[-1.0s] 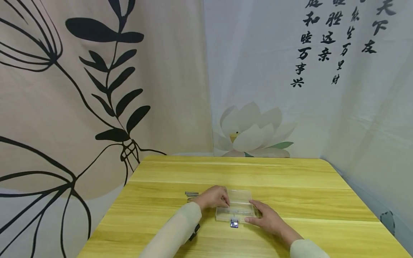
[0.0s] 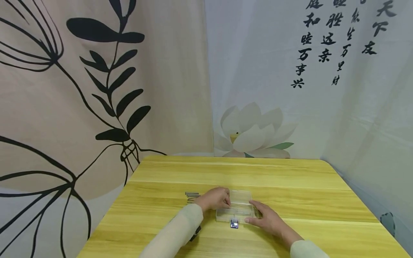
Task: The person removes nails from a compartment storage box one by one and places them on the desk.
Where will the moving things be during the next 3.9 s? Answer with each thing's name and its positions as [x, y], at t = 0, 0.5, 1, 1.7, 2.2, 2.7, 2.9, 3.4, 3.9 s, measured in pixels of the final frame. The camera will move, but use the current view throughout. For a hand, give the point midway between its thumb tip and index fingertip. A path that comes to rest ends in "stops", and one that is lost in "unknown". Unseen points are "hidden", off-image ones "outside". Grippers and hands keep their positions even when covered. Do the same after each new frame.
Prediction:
thin metal nail: [233, 208] [232, 206] [227, 195] [209, 191] [196, 198] [191, 209] [191, 213] [189, 218] [189, 218]
left hand: [226, 208] [226, 205] [220, 195] [202, 191] [191, 200] [184, 211] [184, 215] stops

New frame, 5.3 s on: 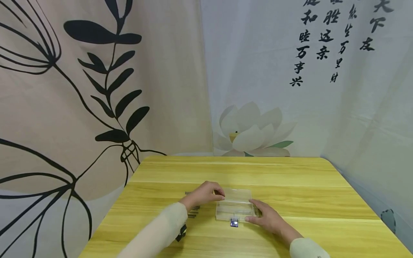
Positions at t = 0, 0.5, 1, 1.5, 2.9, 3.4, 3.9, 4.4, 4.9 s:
thin metal nail: hidden hidden hidden hidden [242, 208] [241, 204] [235, 197] [226, 194] [217, 193]
left hand: [221, 198] [231, 200] [233, 203] [234, 206] [235, 208] [232, 203] [225, 197] [217, 194] [207, 193]

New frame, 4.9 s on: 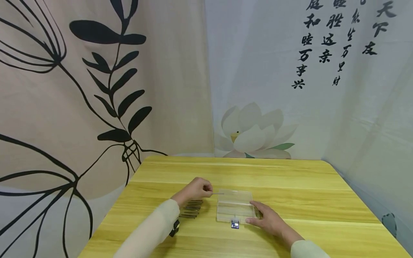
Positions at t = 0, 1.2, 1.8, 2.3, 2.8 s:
thin metal nail: [218, 193] [194, 206] [189, 216] [188, 220] [187, 221]
left hand: [208, 194] [184, 208] [180, 218] stops

